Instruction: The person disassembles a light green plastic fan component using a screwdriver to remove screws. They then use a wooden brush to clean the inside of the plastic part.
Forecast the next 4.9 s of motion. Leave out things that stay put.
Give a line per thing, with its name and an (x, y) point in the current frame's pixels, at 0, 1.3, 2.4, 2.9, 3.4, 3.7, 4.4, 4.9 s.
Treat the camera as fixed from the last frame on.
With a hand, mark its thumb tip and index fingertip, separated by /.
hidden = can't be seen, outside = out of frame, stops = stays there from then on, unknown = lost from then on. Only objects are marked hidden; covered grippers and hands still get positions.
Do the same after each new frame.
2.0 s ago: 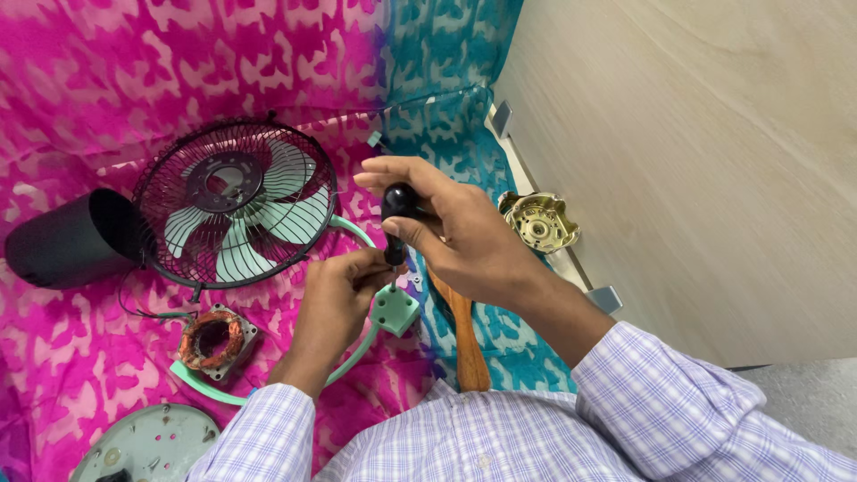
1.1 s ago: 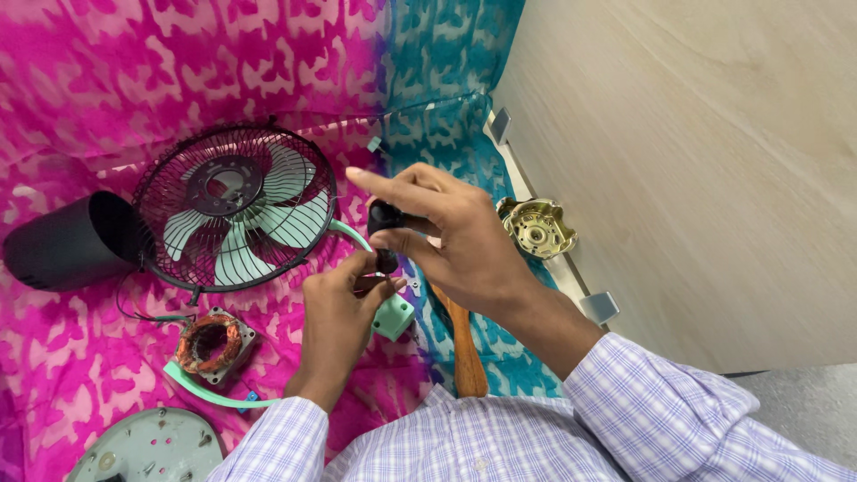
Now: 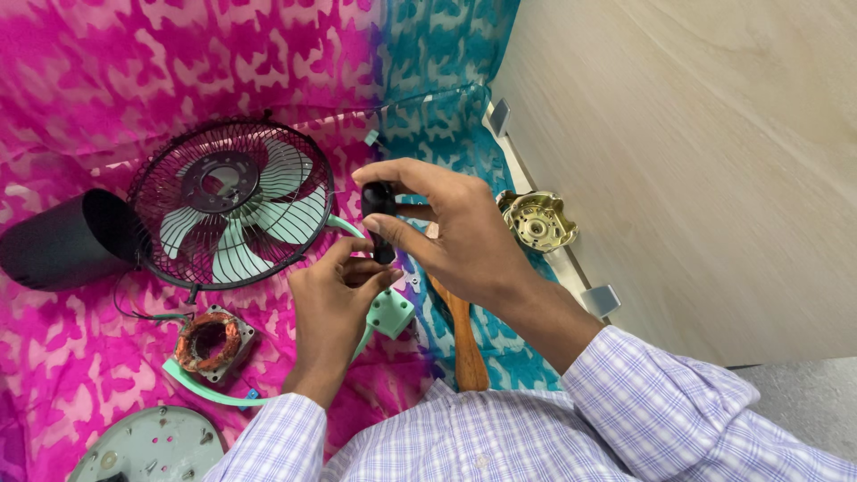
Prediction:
left hand: (392, 276)/(375, 250) (389, 281)/(381, 261) (393, 279)/(382, 270) (384, 274)/(381, 251) (382, 272)/(392, 246) (394, 265)/(374, 252) (388, 269)/(382, 251) (394, 271)/(393, 254)
right hand: (370, 228)/(360, 181) (381, 228)/(380, 182) (366, 228)/(348, 180) (377, 228)/(348, 175) (387, 225)/(353, 185) (368, 233)/(350, 196) (388, 226)/(353, 179) (375, 243)/(341, 184)

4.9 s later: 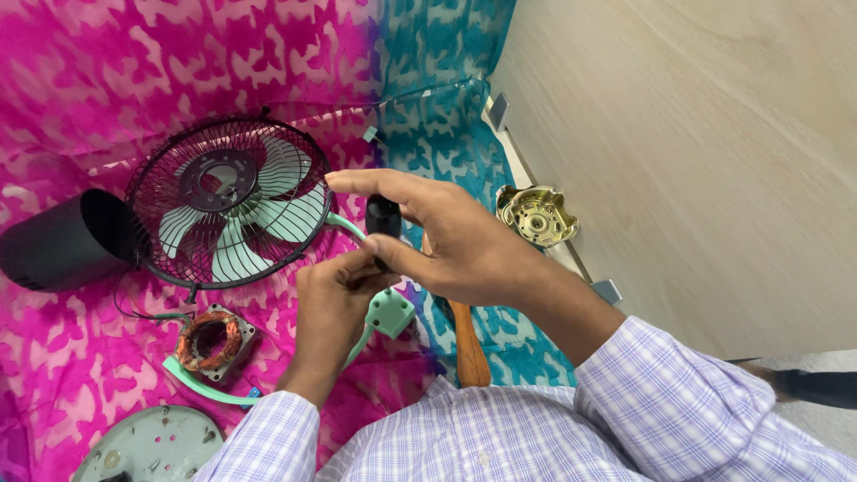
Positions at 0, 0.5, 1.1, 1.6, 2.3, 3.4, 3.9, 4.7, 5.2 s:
left hand: (391, 271)/(391, 255) (394, 273)/(391, 236) (404, 278)/(397, 246) (401, 276)/(385, 239) (405, 274)/(391, 248) (408, 279)/(397, 247) (397, 269)/(376, 253) (397, 274)/(383, 257) (392, 276)/(378, 261)
right hand: (371, 243)/(336, 185) (391, 237)/(344, 194) (381, 247)/(345, 174) (380, 220)/(358, 171) (368, 232)/(366, 220) (383, 222)/(378, 194) (356, 250)/(341, 213) (376, 234)/(347, 189) (372, 224)/(347, 212)

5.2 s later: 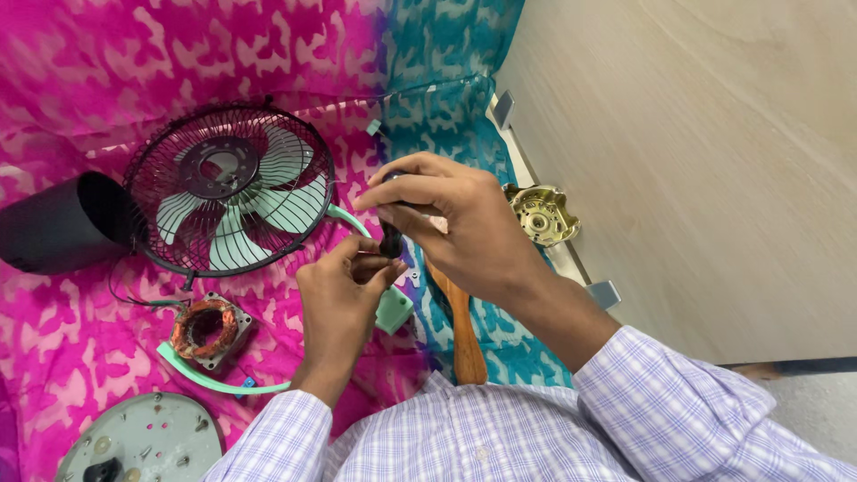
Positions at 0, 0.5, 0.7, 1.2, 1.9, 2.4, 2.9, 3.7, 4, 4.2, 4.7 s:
black-handled screwdriver: (391, 237) (439, 200) (459, 192) (471, 152) (432, 158) (453, 155) (450, 164) (479, 150) (495, 153) (495, 158) (451, 219)
light green curved plastic fan bracket: (391, 309) (388, 301) (391, 299) (294, 197) (281, 199) (261, 199) (245, 205) (339, 206) (431, 264) (438, 276) (392, 303)
left hand: (397, 267)/(383, 251) (405, 306)/(359, 284) (410, 315)/(367, 289) (242, 166)/(290, 192) (228, 189)/(291, 198) (203, 174)/(276, 196) (209, 185)/(264, 199) (372, 214)/(333, 184) (457, 285)/(410, 243) (457, 307)/(419, 273) (403, 330)/(369, 304)
right hand: (381, 212)/(356, 200) (459, 169)/(460, 136) (486, 162)/(489, 129) (552, 123)/(549, 118) (528, 130)/(515, 130) (547, 133)/(534, 136) (534, 135)/(525, 138) (584, 125)/(558, 138) (593, 129)/(574, 139) (591, 130)/(574, 139) (481, 175)/(484, 149)

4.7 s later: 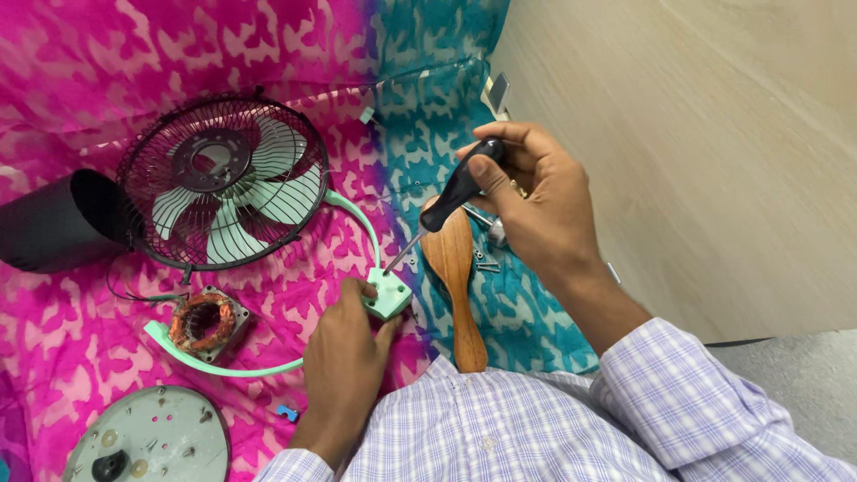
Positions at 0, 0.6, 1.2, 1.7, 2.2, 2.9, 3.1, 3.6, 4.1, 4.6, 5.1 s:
black-handled screwdriver: (443, 208) (418, 217) (387, 229) (386, 227) (382, 230) (382, 234) (389, 226) (398, 227) (379, 223) stops
left hand: (399, 321)/(364, 296) (409, 304)/(369, 278) (383, 271)/(392, 257) (395, 262)/(390, 251) (398, 261)/(383, 258) (397, 258)/(385, 246) (393, 265)/(395, 248) (398, 261)/(387, 254) (388, 258)/(380, 249) (382, 256)/(379, 242) (395, 261)/(388, 244)
right hand: (473, 160)/(476, 134) (419, 192)/(421, 157) (387, 213)/(349, 174) (397, 198)/(351, 170) (363, 221)/(351, 178) (378, 206)/(353, 191) (398, 200)/(387, 189) (373, 209)/(380, 178) (362, 224)/(336, 170) (363, 243)/(346, 183) (355, 236)/(347, 160)

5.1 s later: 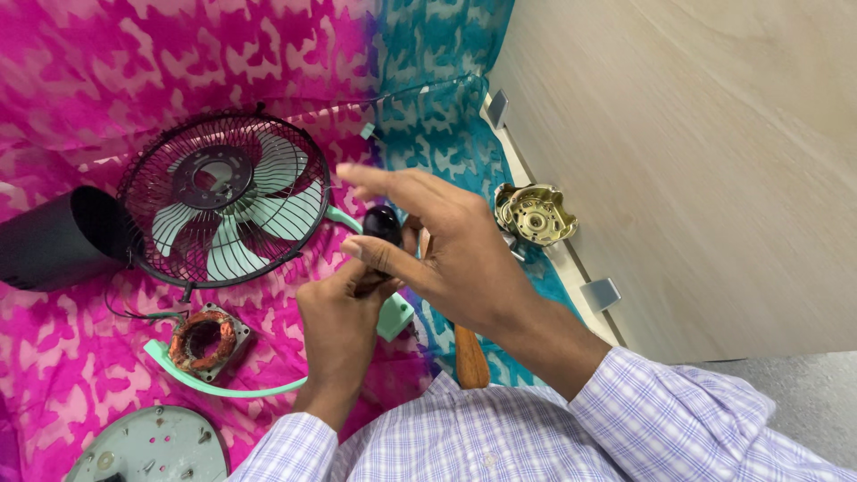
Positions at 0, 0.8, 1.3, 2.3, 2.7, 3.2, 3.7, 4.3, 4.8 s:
left hand: (396, 275)/(389, 259) (399, 275)/(383, 265) (394, 271)/(374, 262) (382, 276)/(388, 238) (395, 275)/(378, 250) (394, 262)/(371, 245) (385, 267)/(378, 241) (381, 269)/(378, 243) (391, 274)/(385, 239)
right hand: (356, 254)/(348, 179) (364, 241)/(360, 207) (365, 232)/(346, 186) (388, 222)/(349, 186) (369, 216)/(371, 178) (368, 228)/(358, 200) (373, 236)/(347, 198) (393, 237)/(339, 209) (381, 231)/(339, 194)

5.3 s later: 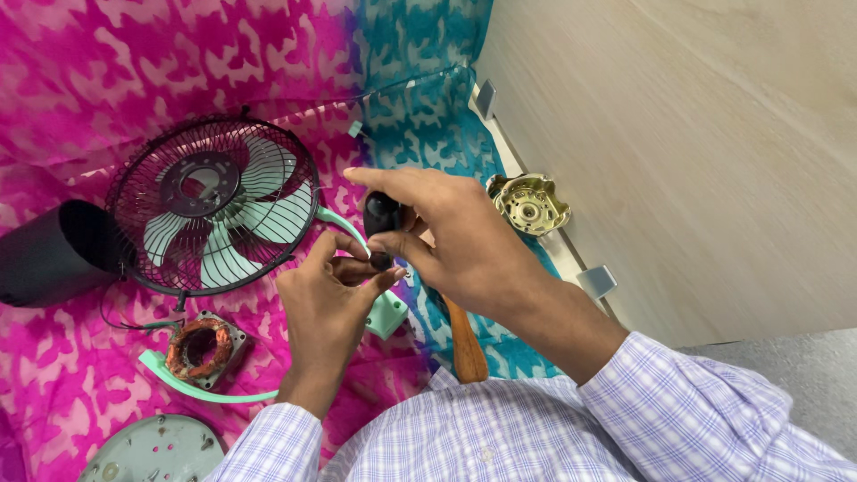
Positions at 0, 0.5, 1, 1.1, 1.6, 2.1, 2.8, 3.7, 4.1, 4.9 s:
black-handled screwdriver: (382, 244) (378, 246) (375, 248) (361, 241) (372, 241) (389, 240) (381, 245) (376, 242) (380, 241) (440, 236)
left hand: (396, 271)/(367, 254) (391, 266)/(362, 249) (384, 273)/(378, 249) (374, 267)/(362, 243) (382, 281)/(378, 250) (390, 275)/(382, 245) (378, 281)/(376, 254) (392, 277)/(366, 253) (394, 273)/(373, 245) (405, 317)/(363, 270)
right hand: (371, 244)/(346, 176) (365, 248)/(324, 199) (364, 245)/(317, 210) (356, 253)/(310, 218) (365, 239)/(327, 206) (376, 232)/(348, 152) (370, 245)/(371, 208) (361, 254)/(332, 204) (350, 252)/(329, 188) (460, 239)/(476, 227)

